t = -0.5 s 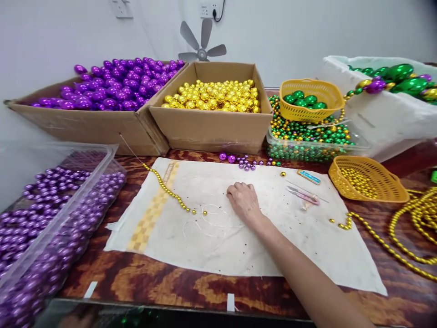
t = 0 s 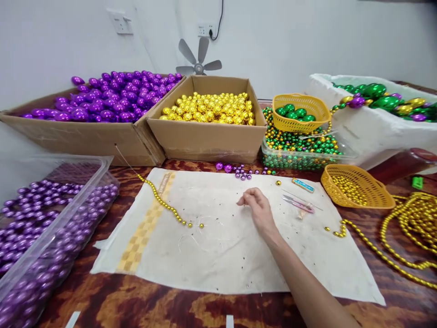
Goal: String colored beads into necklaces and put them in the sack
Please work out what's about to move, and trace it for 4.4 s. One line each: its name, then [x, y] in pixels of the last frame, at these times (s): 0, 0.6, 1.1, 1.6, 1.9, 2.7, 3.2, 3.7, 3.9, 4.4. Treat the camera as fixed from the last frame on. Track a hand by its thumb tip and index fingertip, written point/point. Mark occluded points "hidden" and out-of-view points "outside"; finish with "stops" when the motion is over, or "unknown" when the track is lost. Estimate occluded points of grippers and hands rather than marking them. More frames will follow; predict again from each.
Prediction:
thin white beading thread: [212, 231] [274, 253] [346, 279] [353, 281] [348, 282] [227, 230] [209, 231] stops
long thin beading needle: [302, 199] [302, 199] hidden hidden hidden [251, 267] [250, 260] stops
right hand: [247, 194]/[242, 198] outside [362, 245]/[354, 253] [361, 247]/[353, 255] [355, 246]/[348, 253] [286, 242]/[285, 246] [271, 243]/[270, 249] [267, 242]/[266, 249] [267, 242]/[265, 249] [267, 238]/[263, 244]

